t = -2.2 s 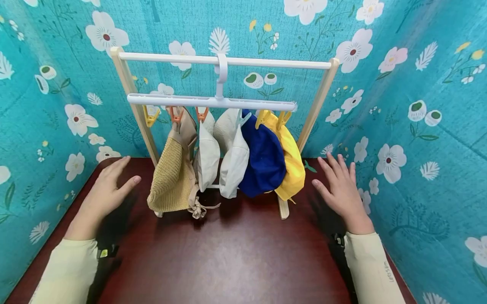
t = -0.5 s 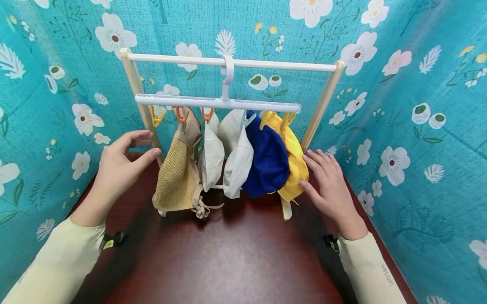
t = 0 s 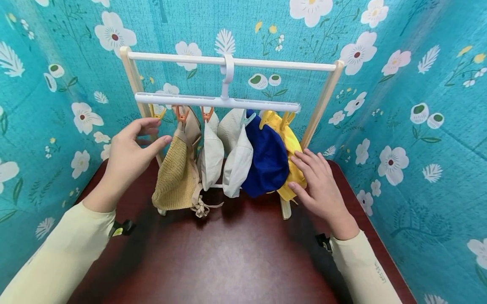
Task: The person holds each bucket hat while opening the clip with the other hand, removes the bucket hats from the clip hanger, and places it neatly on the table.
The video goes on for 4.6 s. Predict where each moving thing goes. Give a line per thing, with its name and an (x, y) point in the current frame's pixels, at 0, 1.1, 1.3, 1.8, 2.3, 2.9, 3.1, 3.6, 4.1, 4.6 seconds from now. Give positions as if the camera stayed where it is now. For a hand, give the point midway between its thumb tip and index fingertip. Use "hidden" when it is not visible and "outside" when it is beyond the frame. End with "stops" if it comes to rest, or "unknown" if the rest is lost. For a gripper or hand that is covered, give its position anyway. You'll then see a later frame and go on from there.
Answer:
beige straw bucket hat: (177, 171) (177, 171) (177, 171) (177, 171) (177, 171) (173, 167) (173, 165) (180, 161) (187, 166) (187, 170)
left hand: (168, 128) (182, 116) (182, 116) (187, 114) (187, 112) (188, 112) stops
right hand: (294, 170) (244, 185) (231, 190) (208, 199) (192, 195) (174, 180) (174, 171) (185, 165) (192, 191) (196, 203)

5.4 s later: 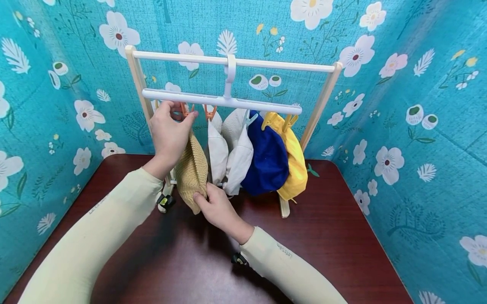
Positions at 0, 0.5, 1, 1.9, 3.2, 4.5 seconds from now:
beige straw bucket hat: (192, 169) (191, 167) (197, 169) (202, 175) (208, 181) (220, 198)
right hand: (197, 194) (194, 196) (211, 191) (222, 193) (232, 196) (240, 193)

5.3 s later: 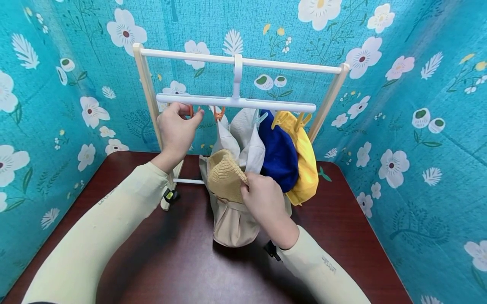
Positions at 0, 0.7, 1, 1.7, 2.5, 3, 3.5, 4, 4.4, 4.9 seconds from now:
beige straw bucket hat: (231, 198) (218, 192) (207, 192) (197, 196) (182, 203) (183, 206) (184, 209) (184, 208) (182, 210) (180, 211)
left hand: (200, 111) (202, 113) (201, 114) (199, 112) (197, 111) (197, 110) (193, 112) (189, 118) (181, 126) (173, 142)
right hand: (251, 188) (237, 180) (228, 186) (213, 186) (188, 188) (172, 198) (167, 206) (162, 206) (161, 210) (159, 213)

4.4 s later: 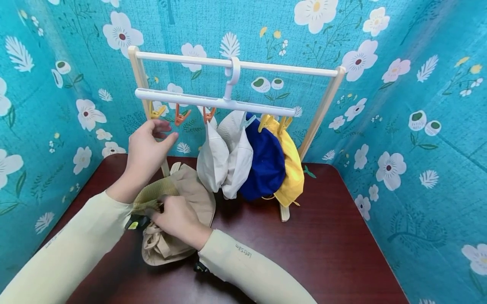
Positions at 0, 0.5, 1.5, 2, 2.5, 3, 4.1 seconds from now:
beige straw bucket hat: (178, 213) (177, 214) (173, 215) (174, 216) (172, 218) stops
left hand: (177, 128) (169, 144) (153, 164) (155, 167) (153, 168) (156, 169) (159, 171)
right hand: (157, 213) (155, 217) (144, 228) (144, 234) (145, 239) (146, 243) (149, 251)

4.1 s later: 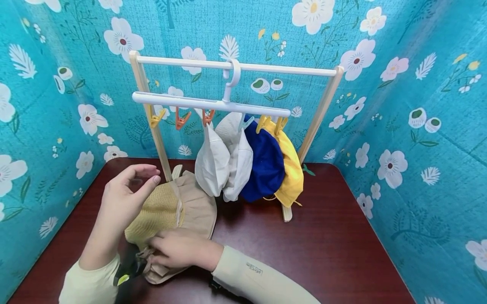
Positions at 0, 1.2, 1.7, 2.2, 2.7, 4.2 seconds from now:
beige straw bucket hat: (174, 223) (184, 226) stops
left hand: (161, 173) (166, 175) (168, 175) (175, 179) (177, 179) (202, 143)
right hand: (152, 253) (182, 241) (197, 227) (209, 207) (230, 189) (231, 191)

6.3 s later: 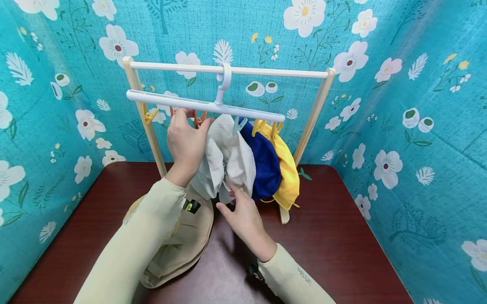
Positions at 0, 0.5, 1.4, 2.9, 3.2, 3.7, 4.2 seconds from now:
right hand: (228, 194) (221, 198) (213, 193) (230, 203) (231, 205) (233, 207) (237, 208)

